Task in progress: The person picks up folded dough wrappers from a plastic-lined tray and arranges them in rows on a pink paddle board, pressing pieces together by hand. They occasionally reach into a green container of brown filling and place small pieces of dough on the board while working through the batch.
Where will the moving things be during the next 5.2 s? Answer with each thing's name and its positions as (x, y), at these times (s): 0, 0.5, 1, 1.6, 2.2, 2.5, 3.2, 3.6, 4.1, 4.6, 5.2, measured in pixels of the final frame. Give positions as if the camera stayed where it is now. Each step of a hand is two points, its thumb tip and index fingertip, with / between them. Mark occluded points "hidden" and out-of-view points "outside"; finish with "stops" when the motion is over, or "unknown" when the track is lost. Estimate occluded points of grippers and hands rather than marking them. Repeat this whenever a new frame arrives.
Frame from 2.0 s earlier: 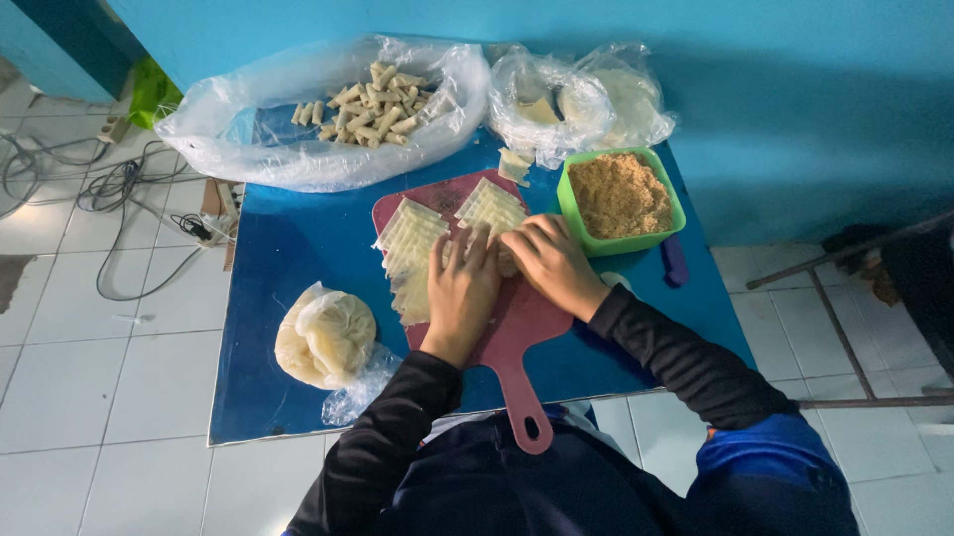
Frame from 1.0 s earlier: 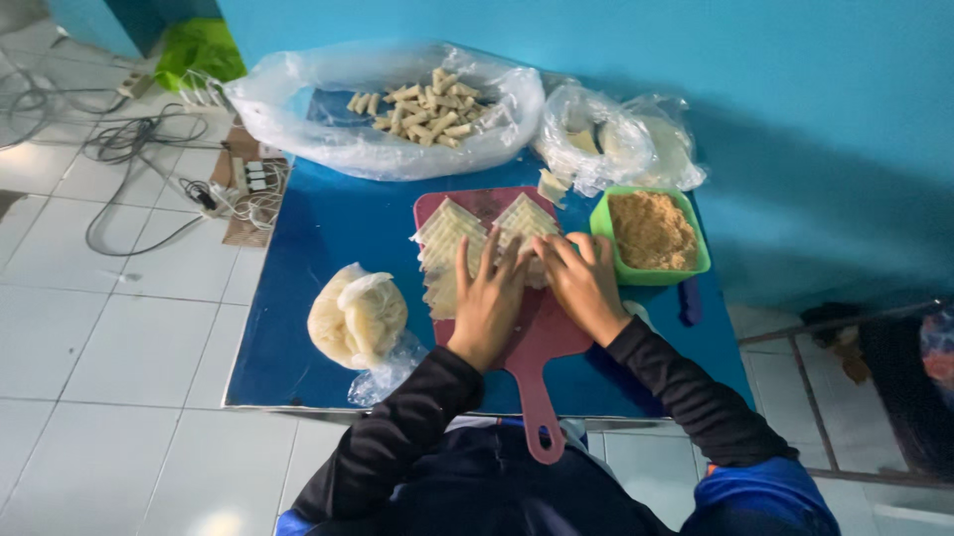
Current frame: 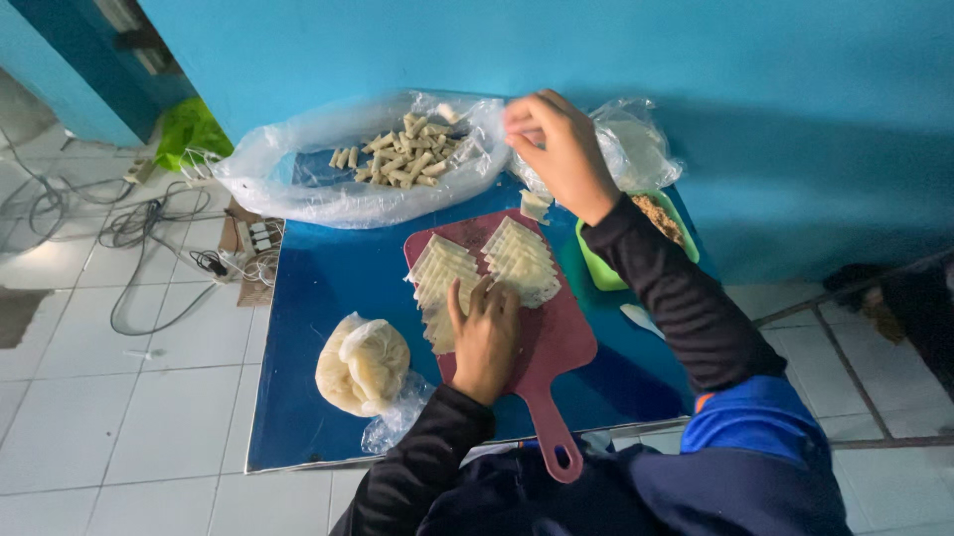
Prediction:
left hand: (507, 315)/(510, 291) (497, 305)/(495, 282) (486, 302)/(485, 280) (497, 297)/(483, 281) (505, 286)/(493, 288) (507, 285)/(501, 277) (519, 292)/(516, 285) (516, 323)/(524, 294) stops
right hand: (511, 140)/(516, 126) (629, 232)/(612, 220) (608, 250)/(609, 247) (587, 231)/(594, 232) (527, 291)/(519, 280) (529, 284)/(530, 280) (550, 287)/(555, 279) (545, 284)/(551, 277) (541, 288)/(534, 272) (535, 289)/(530, 268) (532, 288)/(535, 278)

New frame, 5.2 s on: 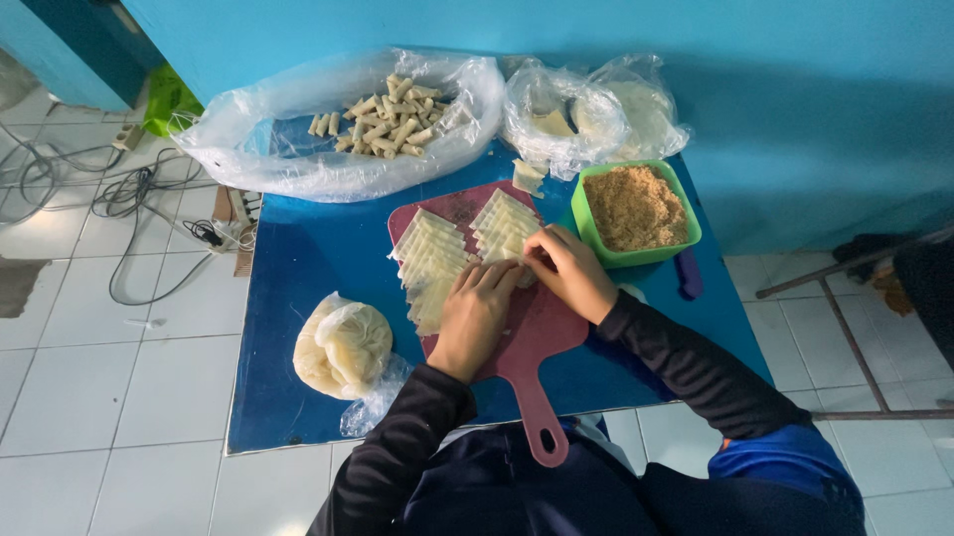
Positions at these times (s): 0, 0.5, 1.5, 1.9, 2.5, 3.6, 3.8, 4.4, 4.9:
thin pale dough wrapper: (525, 271) (522, 272) (513, 251) (509, 249) (510, 249) (511, 251) (513, 250) (509, 246) (510, 243)
left hand: (506, 297)/(519, 266) (503, 291)/(515, 265) (505, 253)/(500, 249) (504, 257)/(499, 242) (509, 267)/(515, 248) (502, 289)/(518, 257) (503, 289)/(519, 251) (497, 285)/(509, 254) (505, 244)/(499, 236)
right hand: (528, 262)/(531, 252) (533, 271)/(526, 260) (523, 255)/(523, 246) (521, 254)/(518, 245) (522, 252)/(518, 244) (519, 250)/(518, 247) (519, 247)/(519, 243) (517, 248)/(517, 241) (518, 249)/(515, 232)

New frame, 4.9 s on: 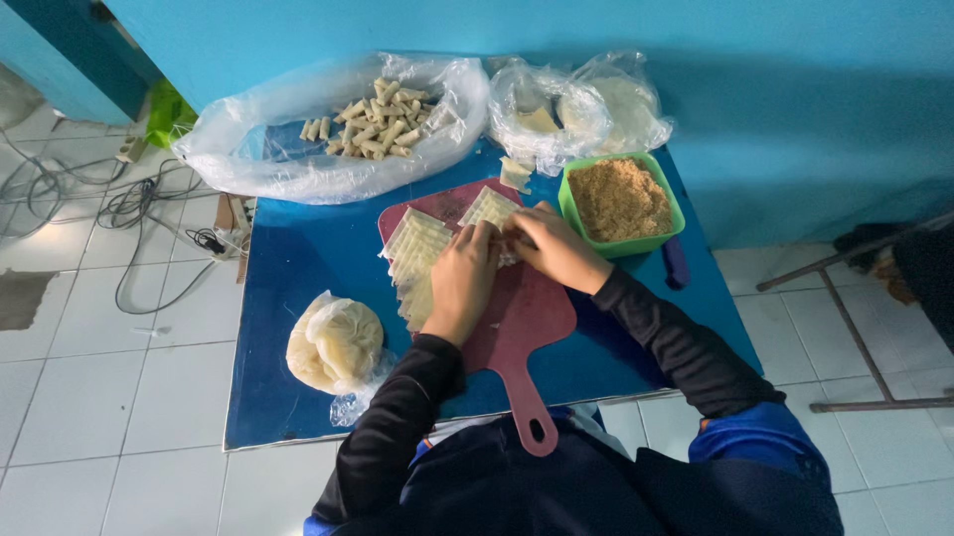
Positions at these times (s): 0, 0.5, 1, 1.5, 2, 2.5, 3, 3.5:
thin pale dough wrapper: (502, 240) (509, 246) (508, 243) (509, 242) (507, 242) (507, 237) (504, 232) (506, 221)
left hand: (498, 241)/(492, 234) (496, 262)/(501, 252) (500, 253)/(498, 244) (502, 253)/(497, 243) (502, 250)/(499, 239) (499, 248)/(500, 231) (478, 243)/(474, 208) (493, 263)/(498, 253)

